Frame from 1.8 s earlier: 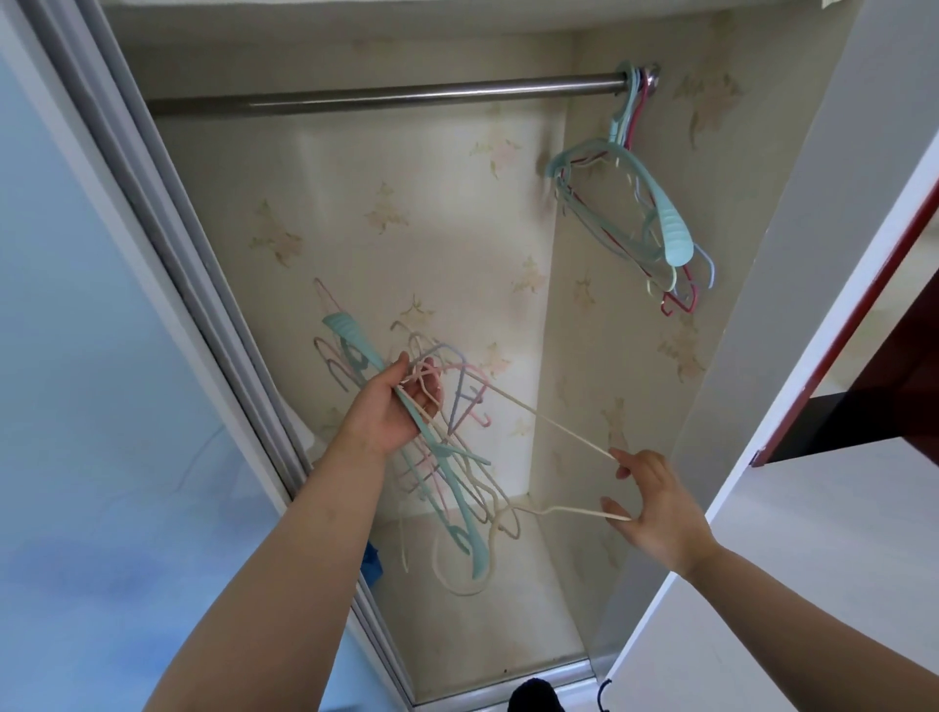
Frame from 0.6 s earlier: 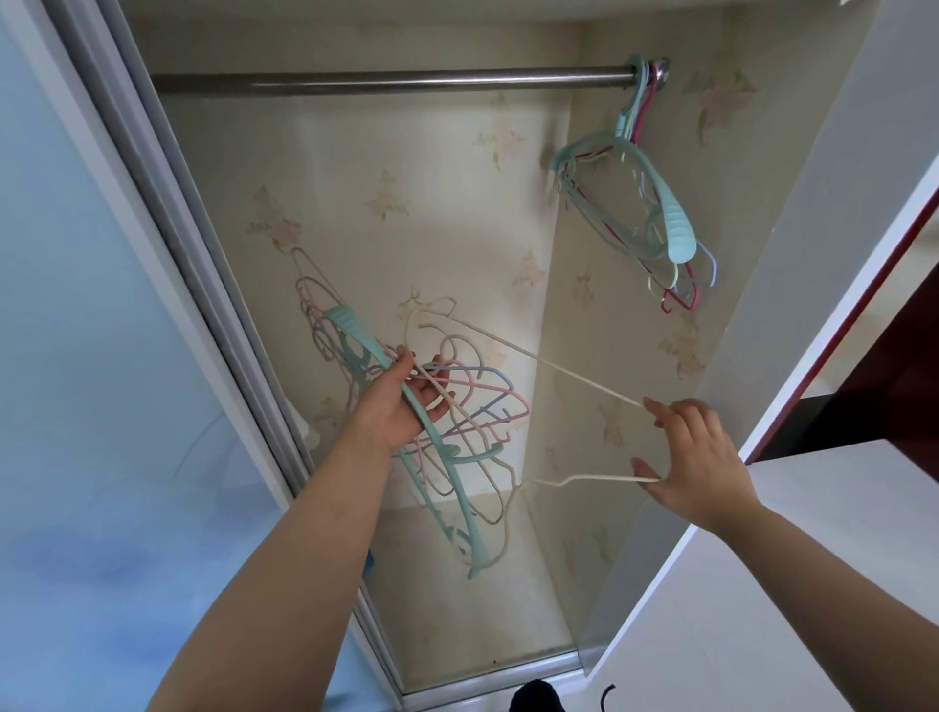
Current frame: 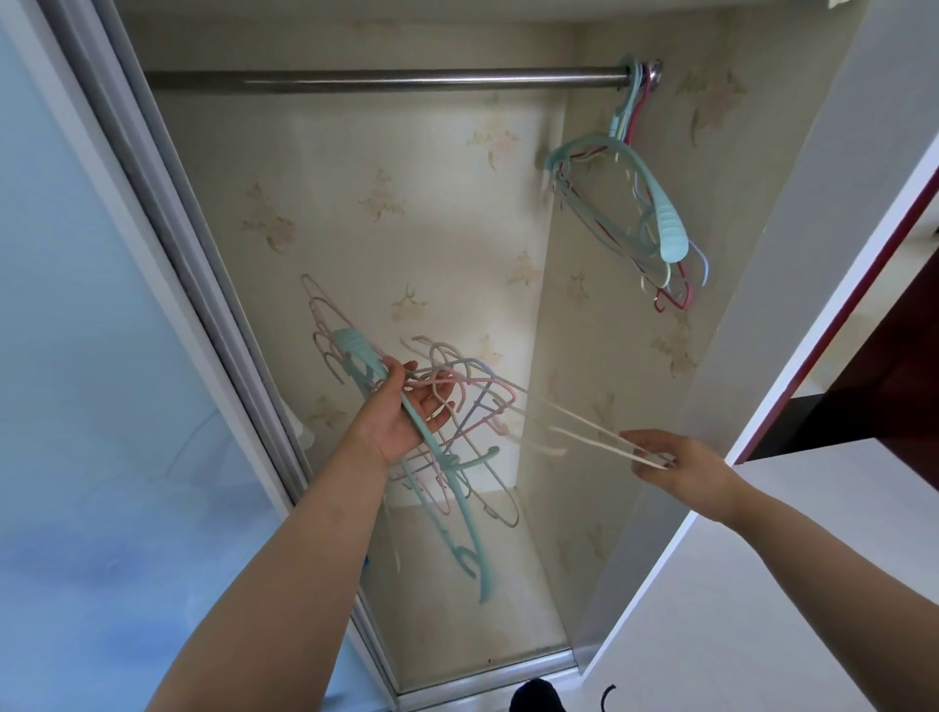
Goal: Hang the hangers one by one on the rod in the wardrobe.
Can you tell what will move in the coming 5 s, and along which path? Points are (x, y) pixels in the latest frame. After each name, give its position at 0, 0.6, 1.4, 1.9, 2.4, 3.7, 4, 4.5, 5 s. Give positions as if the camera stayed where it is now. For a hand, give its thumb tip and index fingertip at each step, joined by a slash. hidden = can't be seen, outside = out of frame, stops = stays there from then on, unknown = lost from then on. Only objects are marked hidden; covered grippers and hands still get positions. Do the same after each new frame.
cream wire hanger: (540, 418) (579, 299) (603, 193) (638, 208) stops
cream wire hanger: hidden hidden (435, 345) (467, 355) (482, 363) (613, 212) stops
cream wire hanger: hidden hidden hidden hidden (479, 430) (469, 402) (482, 414) (471, 464) (508, 465)
thin pink wire hanger: (352, 345) (373, 325) (387, 274) (412, 293) (423, 310) (426, 284) (437, 298) (495, 351) (445, 360)
light blue wire hanger: (469, 399) (464, 425) (401, 416) (420, 432) (435, 439) (432, 403) (442, 414) (455, 456) (411, 466)
pink wire hanger: (458, 418) (456, 434) (394, 454) (406, 471) (405, 484) (410, 456) (415, 467) (417, 486) (398, 482)
wide teal plastic hanger: (425, 455) (422, 444) (406, 431) (431, 455) (432, 464) (429, 440) (442, 452) (440, 478) (409, 504)
left hand: (402, 356)/(426, 367) (428, 369)/(430, 377) (419, 336)/(431, 347) (431, 337)/(428, 358) (442, 360)/(438, 377) (444, 335)/(444, 361) (453, 347)/(453, 363) (463, 383)/(475, 406) (441, 412)/(440, 424)
right hand: (628, 466)/(615, 439) (589, 384)/(588, 404) (603, 211)/(586, 261) (534, 393)/(583, 379) (507, 470)/(536, 431) (632, 216)/(622, 262) (511, 387)/(523, 392) (520, 345)/(510, 301) (548, 352)/(566, 356)

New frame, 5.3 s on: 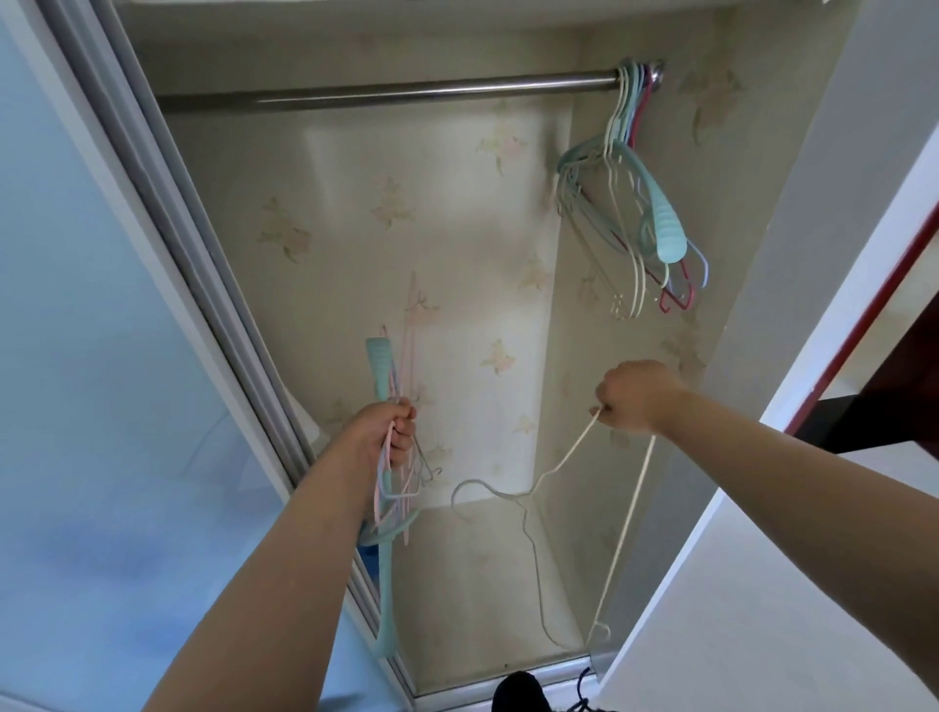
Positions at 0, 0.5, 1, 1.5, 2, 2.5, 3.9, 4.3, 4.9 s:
cream wire hanger: (565, 521) (527, 252) (561, 213) (606, 205) (606, 205) (606, 205) hidden hidden hidden
thin pink wire hanger: (408, 382) (391, 358) (414, 322) (462, 318) (496, 399) (483, 440) (531, 225) (596, 221) (600, 223)
cream wire hanger: hidden hidden hidden (503, 399) (499, 481) (478, 508) (464, 414) (477, 397) (471, 402)
light blue wire hanger: (403, 477) (416, 444) (436, 404) (445, 415) (440, 496) (423, 526) (430, 422) (424, 384) (431, 402)
pink wire hanger: (389, 470) (400, 444) (411, 418) (426, 437) (418, 512) (404, 543) (417, 422) (417, 392) (425, 402)
wide teal plastic hanger: (386, 499) (416, 485) (430, 439) (435, 451) (413, 497) (397, 559) (413, 436) (414, 392) (421, 409)
left hand: (411, 414)/(409, 415) (408, 387)/(403, 390) (423, 348)/(429, 351) (450, 349)/(473, 354) (470, 435)/(488, 458) (440, 473)/(458, 483) (430, 366)/(429, 373) (429, 322)/(436, 323) (437, 348)/(452, 338)
right hand: (592, 398)/(608, 399) (592, 294)/(578, 263) (613, 240)/(609, 207) (589, 339)/(600, 296) (498, 357)/(492, 309) (513, 404)/(526, 383) (591, 253)/(575, 224) (619, 287)/(617, 266) (470, 385)/(480, 395)

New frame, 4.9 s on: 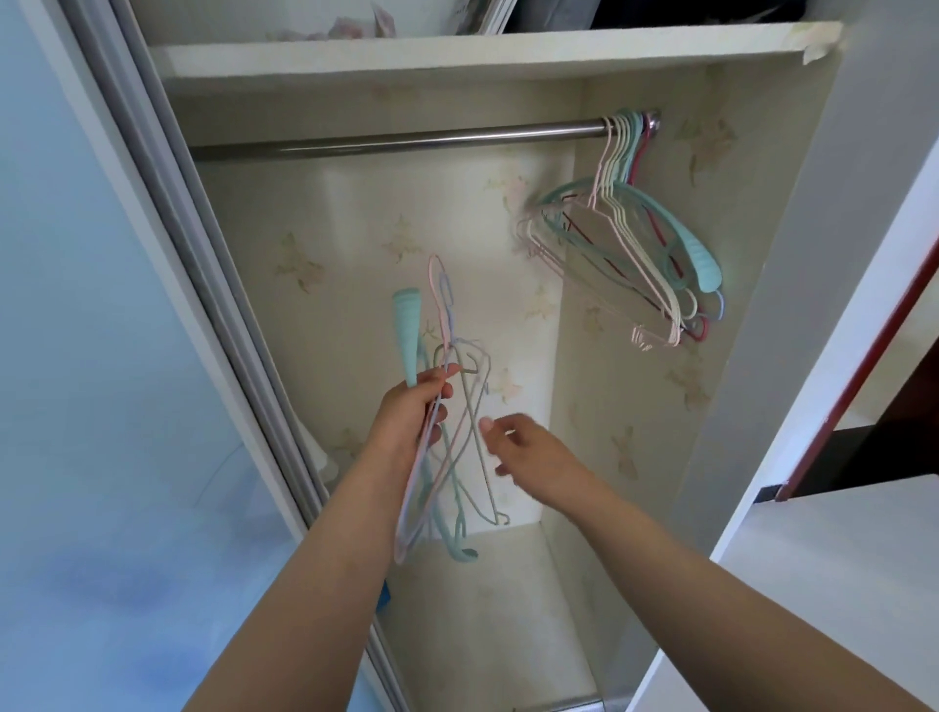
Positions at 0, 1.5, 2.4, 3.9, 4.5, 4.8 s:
cream wire hanger: (477, 433) (540, 551) (555, 570) (508, 491) (557, 228) (589, 230)
light blue wire hanger: (437, 433) (462, 546) (499, 509) (422, 538) (437, 441) (446, 431)
pink wire hanger: (431, 433) (462, 530) (492, 503) (415, 508) (427, 412) (436, 401)
wide teal plastic hanger: (427, 440) (444, 523) (464, 519) (410, 538) (425, 448) (436, 445)
left hand: (444, 380)/(458, 370) (477, 462)/(496, 480) (473, 461)/(477, 500) (418, 475)/(437, 473) (430, 380)/(445, 376) (438, 368)/(454, 366)
right hand: (475, 417)/(486, 426) (524, 400)/(526, 392) (558, 438)/(551, 444) (573, 448)/(561, 468) (627, 277)/(617, 316) (638, 268)/(607, 299)

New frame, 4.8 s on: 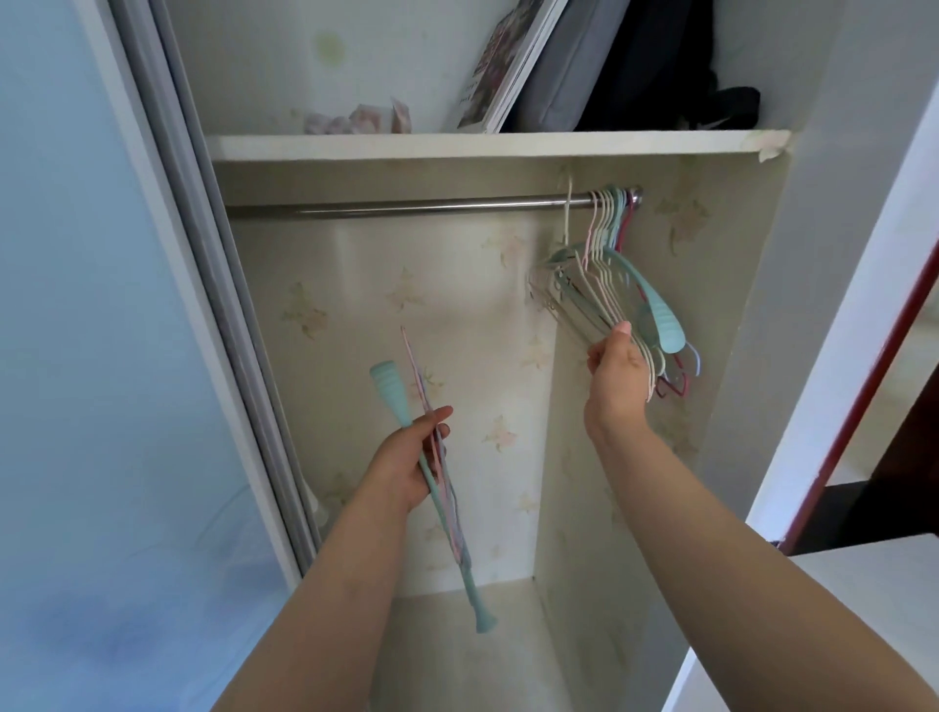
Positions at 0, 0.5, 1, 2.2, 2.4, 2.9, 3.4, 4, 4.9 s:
cream wire hanger: (580, 294) (595, 317) (593, 321) hidden hidden hidden hidden hidden hidden
light blue wire hanger: (445, 477) (468, 494) (473, 481) (564, 305) (586, 298) (567, 302) (567, 302) hidden hidden
pink wire hanger: (434, 448) (449, 463) (454, 486) (425, 430) (451, 444) (461, 436) (524, 311) (576, 307) (579, 316)
wide teal plastic hanger: (433, 492) (442, 506) (427, 545) (427, 474) (430, 475) (440, 474) (408, 482) (437, 491) (466, 442)
left hand: (437, 416)/(452, 414) (450, 420)/(466, 420) (447, 441)/(460, 436) (422, 393)/(426, 397) (440, 382)/(444, 396) (450, 383)/(457, 395) (436, 399)/(426, 433) (389, 390)/(393, 412) (459, 380)/(449, 399)
right hand: (625, 327)/(597, 355) (611, 381)/(613, 399) (509, 480)/(501, 516) (581, 317)/(572, 343) (604, 330)/(604, 350) (495, 474)/(506, 480) (592, 342)/(583, 352) (631, 363)/(658, 367) (537, 466)/(577, 495)

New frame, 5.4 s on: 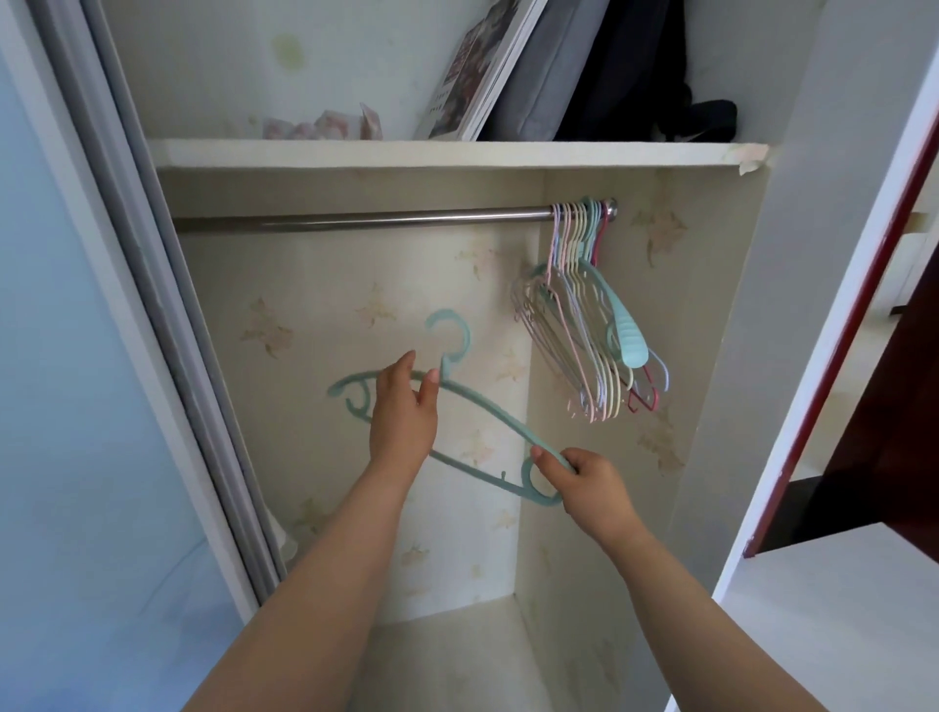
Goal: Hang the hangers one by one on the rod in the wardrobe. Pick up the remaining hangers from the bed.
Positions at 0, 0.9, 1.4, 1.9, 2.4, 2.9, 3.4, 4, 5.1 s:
wide teal plastic hanger: (452, 421) (550, 304) (555, 302) (555, 302) hidden hidden hidden hidden hidden
left hand: (429, 370)/(417, 356) (463, 427)/(460, 443) (553, 526)/(559, 535) outside unknown
right hand: (534, 448)/(568, 481) (550, 329)/(557, 348) (590, 538)/(591, 554) outside unknown

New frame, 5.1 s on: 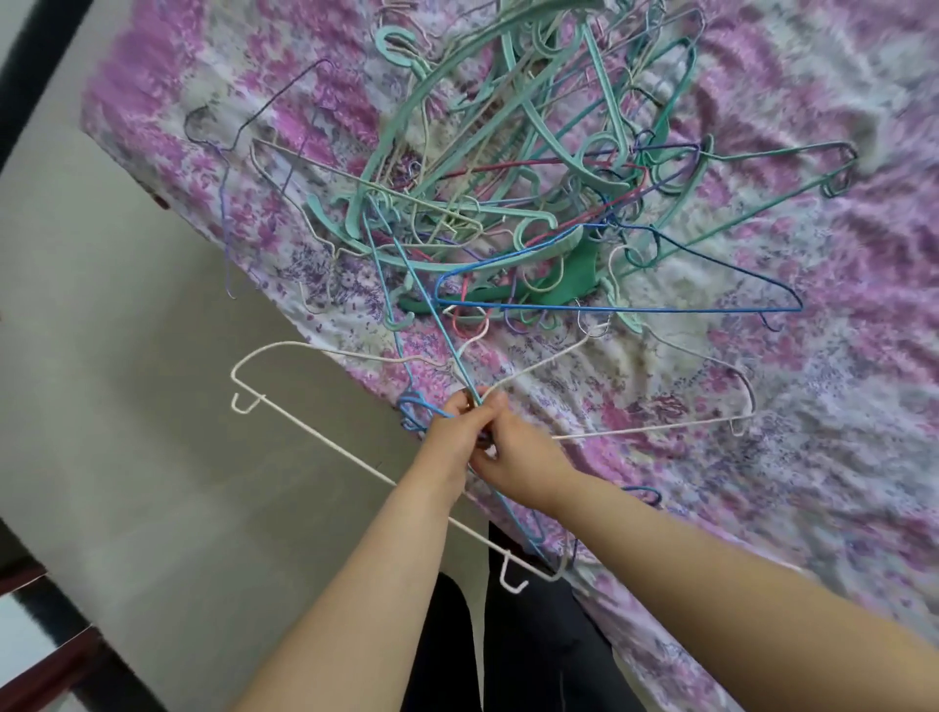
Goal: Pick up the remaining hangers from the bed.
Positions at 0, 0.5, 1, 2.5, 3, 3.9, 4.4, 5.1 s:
bunch of white and blue wire hangers: (477, 426) (483, 431) (470, 439) (350, 534) (362, 525) (347, 549) (332, 627) (312, 609)
bunch of dark blue and teal hangers: (565, 261) (565, 261) (534, 275) (579, 376) (497, 446) (450, 469) (438, 501) (456, 508)
left hand: (502, 395)/(502, 398) (477, 356)/(491, 381) (465, 391)/(462, 415) (330, 480)/(318, 537) (328, 493)/(326, 522) (318, 538)/(342, 565) (286, 596)/(325, 638) (333, 541)/(308, 621)
right hand: (465, 443)/(467, 411) (480, 328)/(486, 232) (486, 301)/(509, 222) (566, 311)/(589, 278) (478, 412)/(512, 407) (408, 446)/(441, 430) (405, 474)/(444, 473) (411, 451)/(463, 441)

